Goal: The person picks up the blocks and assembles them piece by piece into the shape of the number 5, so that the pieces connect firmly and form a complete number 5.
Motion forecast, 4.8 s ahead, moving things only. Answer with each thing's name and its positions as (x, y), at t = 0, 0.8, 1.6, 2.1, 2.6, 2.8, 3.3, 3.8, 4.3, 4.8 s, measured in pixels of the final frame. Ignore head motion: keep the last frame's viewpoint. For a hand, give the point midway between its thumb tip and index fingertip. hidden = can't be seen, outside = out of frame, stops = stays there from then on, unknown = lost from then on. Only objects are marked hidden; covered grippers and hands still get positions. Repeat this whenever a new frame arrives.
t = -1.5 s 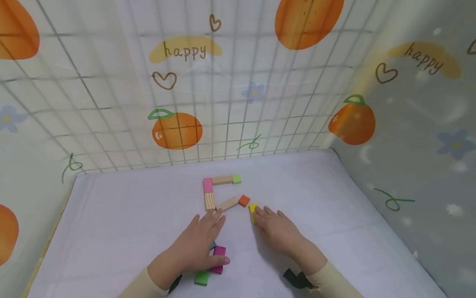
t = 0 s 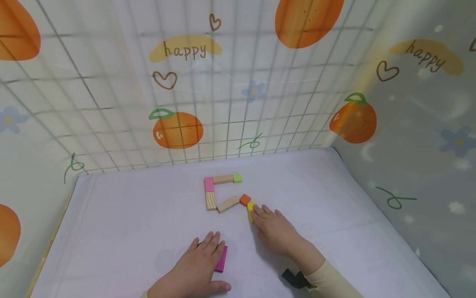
magenta rectangular block: (222, 258) (221, 253) (253, 244) (256, 239) (257, 234) stops
left hand: (244, 259) (248, 276) (272, 274) (276, 268) (278, 265) (278, 264) (278, 267) (278, 268) (240, 276) (229, 283)
right hand: (268, 217) (271, 217) (274, 218) (280, 214) (283, 211) stops

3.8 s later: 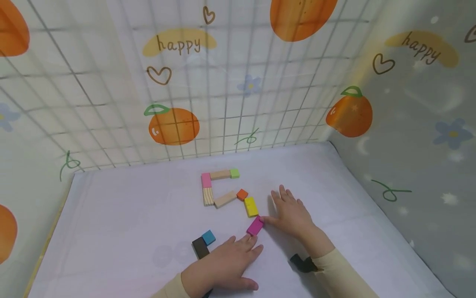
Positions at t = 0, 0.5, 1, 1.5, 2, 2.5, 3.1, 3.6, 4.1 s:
dark gray rectangular block: (201, 248) (200, 246) (206, 251) (224, 260) (232, 250) (239, 246) (239, 246) (240, 242) (241, 241)
left hand: (275, 262) (238, 270) (227, 277) (236, 281) (248, 285) (252, 274) (259, 273) (261, 270) (261, 267)

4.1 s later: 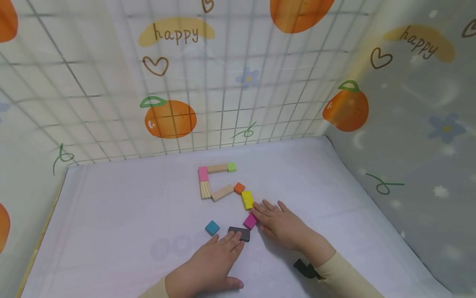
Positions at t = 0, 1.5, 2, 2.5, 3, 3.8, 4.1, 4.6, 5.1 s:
blue square block: (212, 228) (213, 227) (220, 232) stops
green square block: (202, 263) (202, 263) (202, 263) (202, 263) (202, 263) (198, 229) (203, 227) (204, 227) (207, 224)
left hand: (259, 260) (232, 247) (239, 249) (242, 245) (239, 247) (221, 240) (221, 233) (224, 245) (228, 243)

